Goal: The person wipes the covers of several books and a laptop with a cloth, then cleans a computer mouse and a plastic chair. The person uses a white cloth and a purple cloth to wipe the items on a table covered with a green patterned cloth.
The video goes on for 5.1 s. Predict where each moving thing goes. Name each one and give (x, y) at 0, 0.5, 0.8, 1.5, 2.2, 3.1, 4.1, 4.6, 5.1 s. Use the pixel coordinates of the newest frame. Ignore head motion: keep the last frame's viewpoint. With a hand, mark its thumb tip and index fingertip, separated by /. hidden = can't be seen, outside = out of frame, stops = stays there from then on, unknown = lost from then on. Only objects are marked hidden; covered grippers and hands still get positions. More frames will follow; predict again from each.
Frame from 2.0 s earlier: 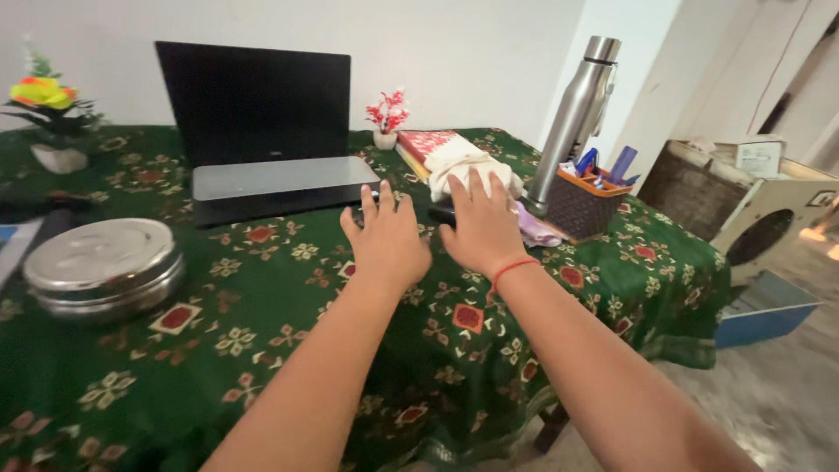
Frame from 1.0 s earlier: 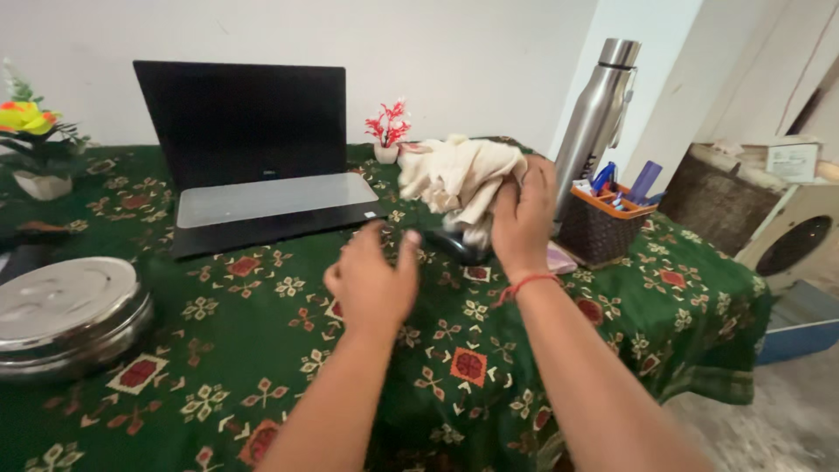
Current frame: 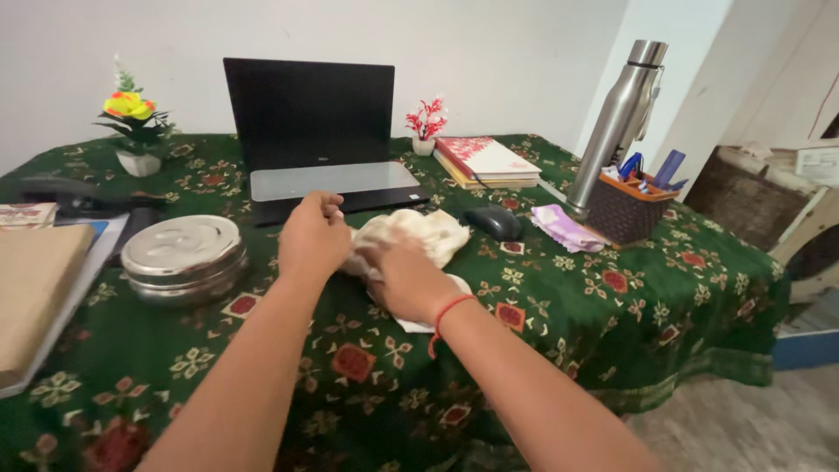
white cloth: (413, 256) (420, 210) (413, 204) (419, 198) (405, 189) (426, 169) (450, 81) (553, 67) outside
left hand: (334, 213)/(335, 203) (386, 177)/(382, 162) (377, 197)/(381, 173) (357, 220)/(361, 196) (344, 216)/(357, 203) (386, 165)/(382, 173) (395, 31)/(415, 50) (509, 48)/(478, 60) outside/(813, 251)
right hand: (368, 278)/(355, 246) (421, 186)/(404, 169) (406, 212)/(398, 186) (431, 228)/(389, 227) (421, 205)/(392, 207) (445, 152)/(429, 148) (464, 22)/(427, 21) (630, 17)/outside outside

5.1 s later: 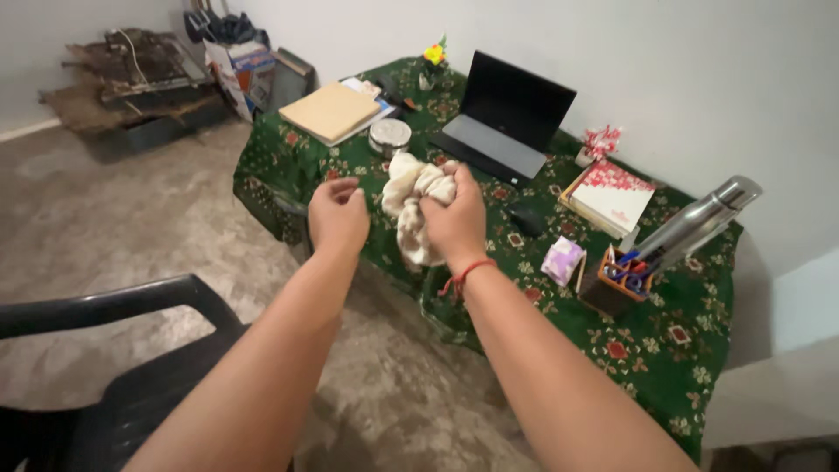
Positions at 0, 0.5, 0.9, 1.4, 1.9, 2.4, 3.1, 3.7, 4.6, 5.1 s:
white cloth: (416, 201) (329, 296) (214, 384) outside outside outside outside (404, 438) (349, 428) (303, 412)
black plastic chair: (131, 387) (131, 387) (131, 387) (131, 387) outside (158, 471) (206, 467) (303, 401) (345, 361) (342, 344)
left hand: (358, 199)/(353, 192) (295, 307)/(291, 288) (215, 463)/(201, 414) outside outside outside outside (421, 466)/(406, 447) (282, 403)/(272, 397) (282, 379)/(273, 371)
right hand: (425, 201)/(439, 175) (341, 295)/(353, 266) (225, 386)/(236, 351) outside/(217, 452) outside outside/(281, 451) outside/(310, 467) (414, 460)/(414, 426) (335, 437)/(354, 412) (289, 432)/(304, 416)

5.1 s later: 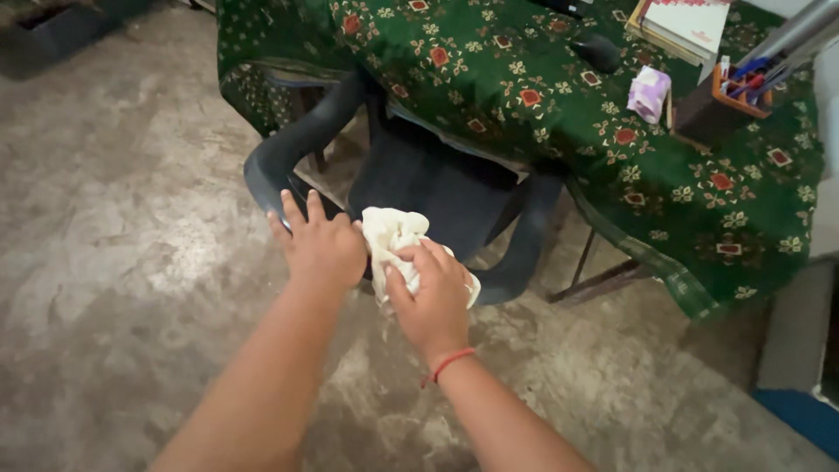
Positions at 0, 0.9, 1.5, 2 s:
white cloth: (402, 249) (450, 261) (391, 241) (445, 258)
left hand: (357, 226)/(341, 221) (341, 232)/(334, 227) (347, 233)/(338, 225) (350, 220)/(339, 222)
right hand: (393, 269)/(403, 253) (463, 261)/(464, 252) (380, 249)/(381, 234) (441, 263)/(446, 251)

